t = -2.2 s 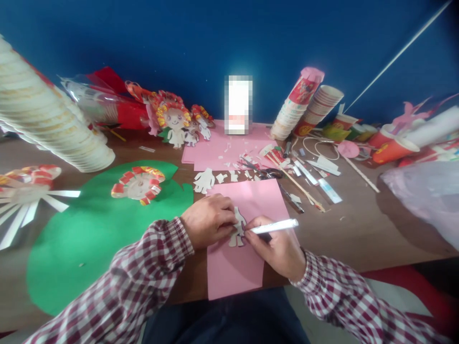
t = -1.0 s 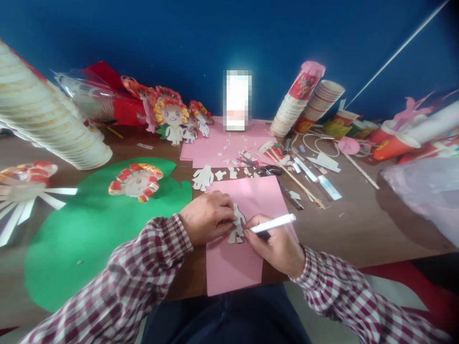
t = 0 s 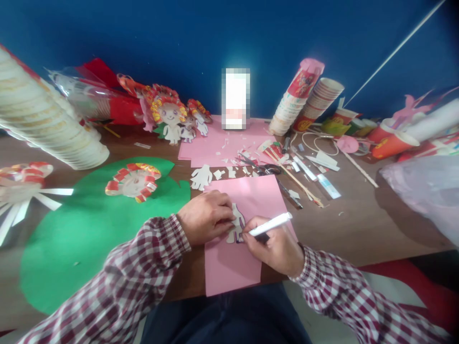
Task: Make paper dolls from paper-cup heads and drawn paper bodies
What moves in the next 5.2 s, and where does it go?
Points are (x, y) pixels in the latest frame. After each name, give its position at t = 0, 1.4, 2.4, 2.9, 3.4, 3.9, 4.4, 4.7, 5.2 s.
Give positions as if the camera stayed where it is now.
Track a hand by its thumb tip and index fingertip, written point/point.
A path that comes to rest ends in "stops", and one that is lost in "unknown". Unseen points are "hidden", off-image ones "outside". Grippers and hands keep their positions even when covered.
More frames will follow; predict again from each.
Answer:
white acrylic marker with purple tip: (269, 225) (268, 225) (279, 218) (277, 221) (272, 223) stops
right hand: (245, 235)/(245, 239) (244, 235)/(244, 239) (251, 227)/(250, 227) (250, 228)/(249, 228) stops

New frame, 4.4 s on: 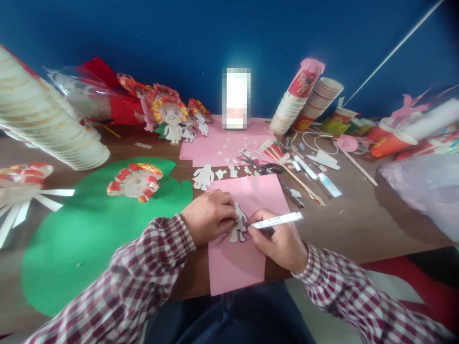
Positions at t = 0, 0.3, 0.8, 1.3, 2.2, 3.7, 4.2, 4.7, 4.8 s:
right hand: (250, 227)/(249, 229) (250, 228)/(249, 229) (251, 227)/(250, 229) (249, 228)/(247, 227) (249, 228)/(247, 228) (247, 235)/(247, 237) stops

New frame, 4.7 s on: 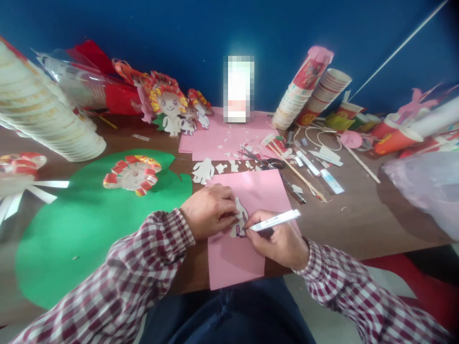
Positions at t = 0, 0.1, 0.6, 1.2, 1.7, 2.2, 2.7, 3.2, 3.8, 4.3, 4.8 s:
white acrylic marker with purple tip: (275, 221) (275, 221) (276, 218) (274, 221) (273, 223) (272, 223) (287, 214) (268, 217) stops
right hand: (248, 230)/(248, 234) (249, 231)/(248, 233) (249, 230)/(248, 231) (248, 233)/(247, 234) (247, 233)/(246, 234) (246, 233)/(243, 232) (256, 225)/(252, 221) (241, 233)/(244, 231) stops

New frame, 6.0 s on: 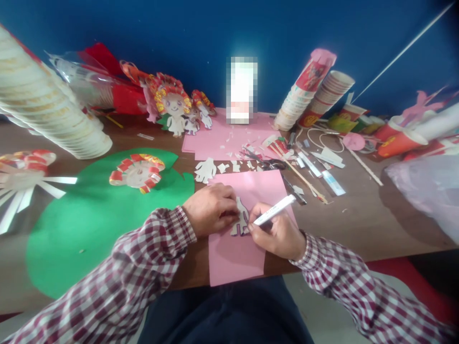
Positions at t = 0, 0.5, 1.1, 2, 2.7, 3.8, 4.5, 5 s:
right hand: (250, 229)/(254, 229) (250, 229)/(252, 229) (251, 228)/(254, 228) (253, 222)/(259, 225) (243, 231)/(244, 230) (243, 231)/(245, 230) (243, 230)/(243, 228) (243, 228)/(244, 227)

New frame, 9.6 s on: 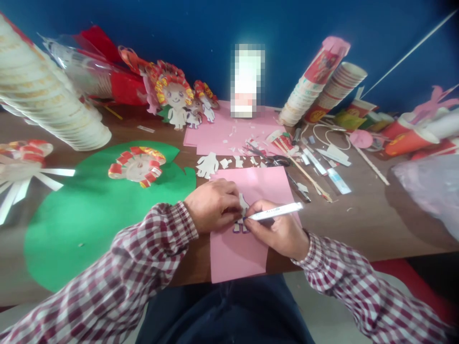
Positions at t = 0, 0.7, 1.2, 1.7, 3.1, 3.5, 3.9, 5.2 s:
white acrylic marker with purple tip: (275, 211) (275, 213) (274, 214) (276, 212) (274, 213) (286, 192) stops
right hand: (248, 220)/(248, 220) (247, 222)/(247, 221) (245, 225)/(246, 224) (247, 223)/(248, 222) (247, 225)/(248, 223) (269, 194)/(269, 197) (269, 196)/(269, 199) (267, 199)/(265, 199)

